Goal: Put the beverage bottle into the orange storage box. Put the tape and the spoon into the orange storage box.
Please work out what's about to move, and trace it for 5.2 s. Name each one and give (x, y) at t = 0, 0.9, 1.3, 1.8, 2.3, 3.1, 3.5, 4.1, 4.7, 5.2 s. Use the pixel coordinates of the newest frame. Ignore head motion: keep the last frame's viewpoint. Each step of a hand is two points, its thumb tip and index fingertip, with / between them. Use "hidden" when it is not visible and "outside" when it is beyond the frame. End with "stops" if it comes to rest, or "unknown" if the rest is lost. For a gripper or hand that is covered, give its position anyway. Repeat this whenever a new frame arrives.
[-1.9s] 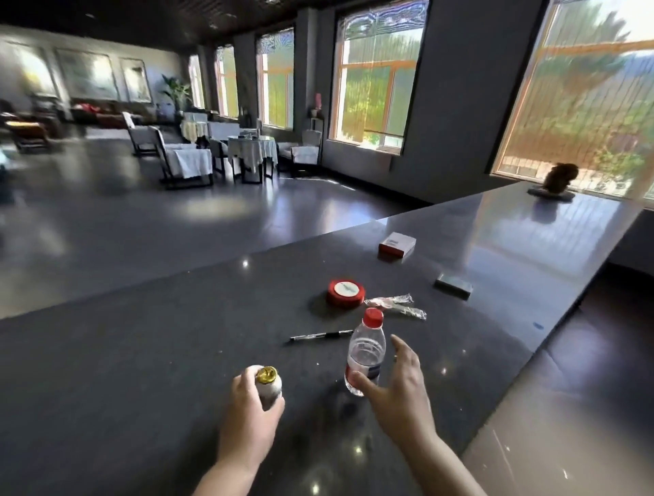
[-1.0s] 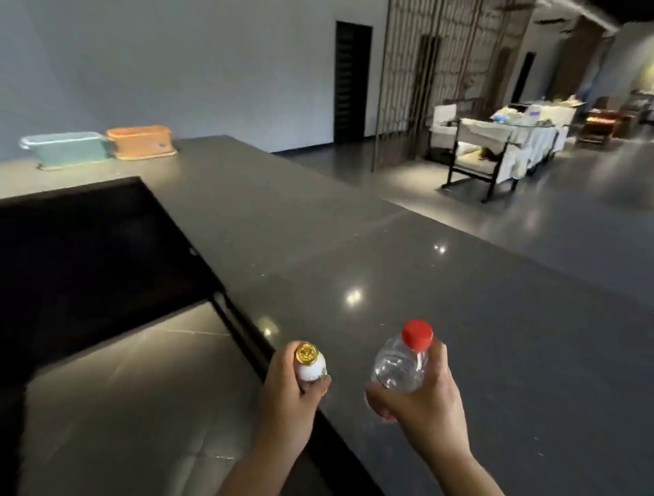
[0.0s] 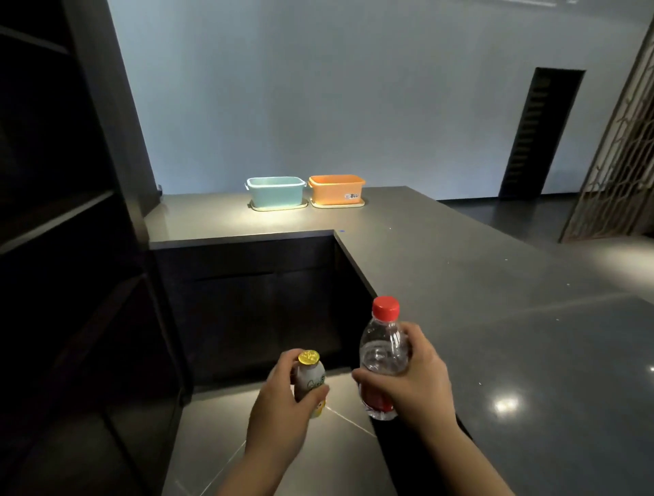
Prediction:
small white bottle with gold cap: (311, 379) (287, 226) (302, 205) (307, 185) (315, 166) (326, 179) (324, 178) (322, 175) hidden hidden
clear water bottle with red cap: (383, 359) (323, 221) (328, 198) (327, 178) (338, 158) (339, 170) (335, 182) (329, 171) hidden hidden
left hand: (328, 389)/(313, 359) (296, 234)/(289, 221) (310, 208)/(304, 199) (313, 190)/(308, 183) (321, 170)/(316, 163) (333, 182)/(332, 178) (331, 179)/(331, 178) (336, 183)/(336, 179) (387, 229)/(387, 223) (388, 350)/(390, 342)
right hand: (354, 378)/(383, 334) (315, 232)/(331, 221) (320, 205)/(339, 198) (321, 186)/(336, 180) (336, 167)/(349, 161) (336, 178)/(345, 174) (342, 185)/(344, 186) (347, 184)/(353, 181) (391, 238)/(407, 237) (355, 390)/(377, 416)

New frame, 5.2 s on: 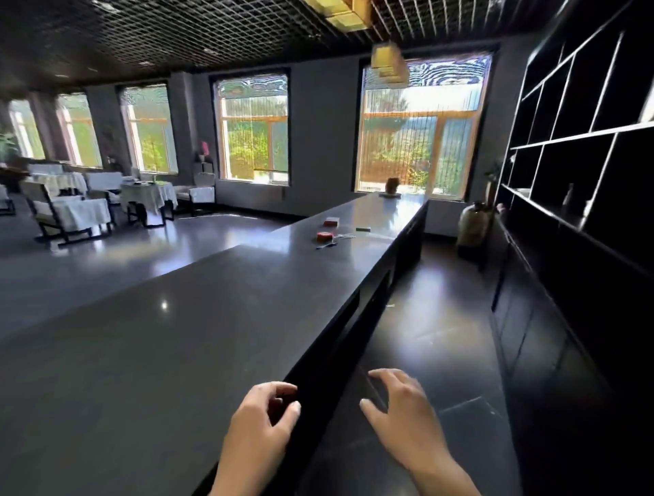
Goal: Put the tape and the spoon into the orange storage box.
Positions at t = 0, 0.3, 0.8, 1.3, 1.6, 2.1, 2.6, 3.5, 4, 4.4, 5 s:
red tape roll with white center: (324, 236) (324, 236) (324, 236) (324, 236) (324, 236) (324, 236) (325, 235) (322, 246) (321, 238) (336, 256) (416, 313)
plastic-wrapped spoon and fork: (344, 236) (344, 236) (344, 236) (344, 236) (344, 236) (344, 236) (345, 237) (336, 244) (329, 235) (325, 254) (357, 312)
left hand: (299, 410)/(302, 396) (329, 336)/(331, 326) (350, 265)/(351, 259) (384, 242)/(385, 238) (381, 238)/(382, 234) (365, 227)/(365, 224) (338, 229)/(334, 226) (337, 235)/(323, 235) (338, 230)/(321, 226) (348, 244)/(336, 245) (405, 297)/(430, 308)
right hand: (360, 393)/(364, 364) (388, 340)/(391, 320) (395, 276)/(400, 267) (418, 249)/(419, 242) (410, 241)/(410, 235) (390, 226)/(389, 222) (357, 228)/(352, 225) (343, 234)/(343, 233) (342, 226)/(343, 224) (337, 236)/(339, 240) (377, 291)/(372, 287)

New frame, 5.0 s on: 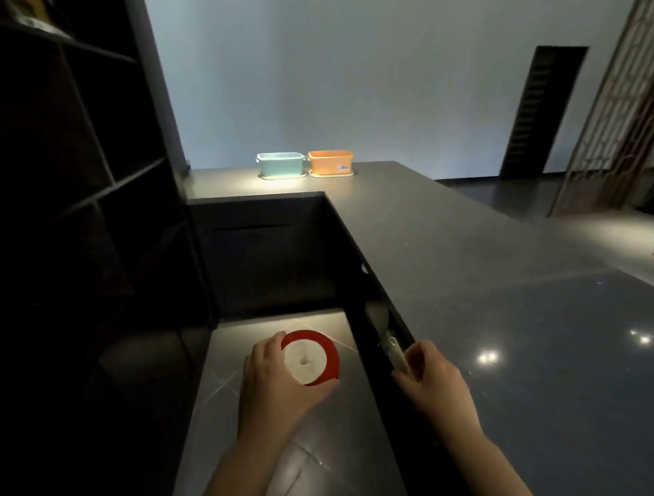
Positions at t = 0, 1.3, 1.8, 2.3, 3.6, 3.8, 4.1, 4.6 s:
red tape roll with white center: (308, 359) (270, 190) (281, 169) (278, 160) (336, 156) stops
plastic-wrapped spoon and fork: (396, 355) (300, 185) (308, 168) (300, 159) (337, 143) (330, 143) (327, 150) (320, 145)
left hand: (339, 380)/(283, 324) (279, 192)/(261, 181) (290, 172)/(274, 163) (285, 163)/(272, 156) (330, 153)/(330, 150) (321, 156)/(321, 153) (315, 152)/(315, 149) (322, 157)/(324, 155)
right hand: (393, 371)/(404, 366) (298, 190)/(301, 186) (308, 173)/(309, 171) (300, 163)/(301, 162) (338, 150)/(339, 148) (334, 150)/(332, 146) (332, 155)/(329, 151) (334, 160)/(335, 158)

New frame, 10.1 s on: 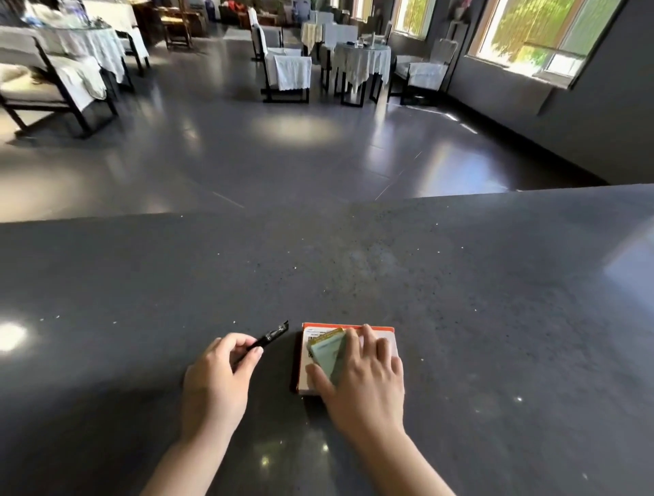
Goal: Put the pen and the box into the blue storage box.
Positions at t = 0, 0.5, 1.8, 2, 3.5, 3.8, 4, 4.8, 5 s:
black pen: (262, 342) (204, 437) hidden hidden hidden hidden hidden hidden hidden
small teal box with yellow end: (331, 354) (299, 402) hidden hidden hidden hidden hidden hidden hidden
white and orange carton: (347, 358) (312, 383) hidden hidden hidden hidden hidden hidden hidden
left hand: (258, 349)/(256, 349) (206, 435)/(201, 436) unknown
right hand: (313, 361)/(350, 322) (324, 434)/(298, 340) unknown

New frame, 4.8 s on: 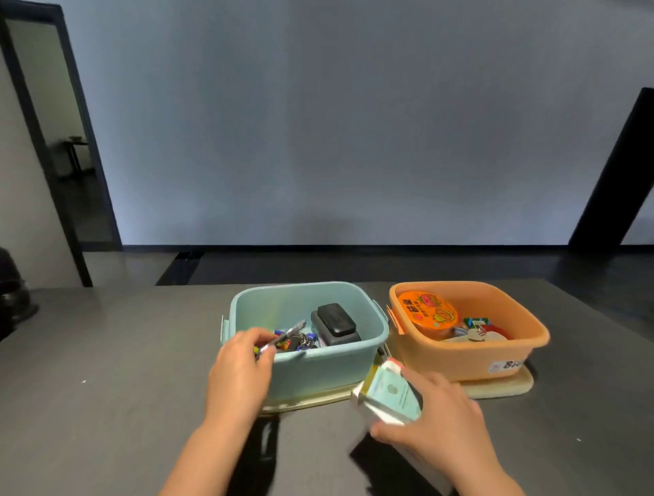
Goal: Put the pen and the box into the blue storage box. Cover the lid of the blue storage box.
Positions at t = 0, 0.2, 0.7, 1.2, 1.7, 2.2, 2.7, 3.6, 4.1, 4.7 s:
black pen: (280, 339) (281, 308) (280, 347) hidden hidden hidden hidden hidden hidden hidden
small teal box with yellow end: (390, 392) (366, 328) (298, 299) (268, 321) stops
white and orange carton: (396, 418) (372, 351) (302, 316) (273, 339) (283, 337) stops
light blue storage box: (306, 341) (306, 341) (306, 341) (306, 341) (306, 341) (307, 338) (310, 340) (304, 341) (217, 390) (143, 483)
left hand: (270, 344)/(276, 336) (271, 310)/(278, 302) (239, 315)/(247, 306) (238, 326)/(246, 314) (240, 353)/(253, 320) (242, 355)/(231, 319) (244, 353)/(235, 316) (240, 354)/(234, 314) (99, 456)/(91, 373) outside
right hand: (367, 423)/(390, 352) (345, 351)/(371, 300) (285, 317)/(300, 281) (268, 334)/(278, 302) (358, 330)/(367, 302) (369, 334)/(375, 303) (372, 327)/(383, 302) (367, 332)/(372, 304) (308, 378)/(313, 327) (247, 421)/(242, 374)

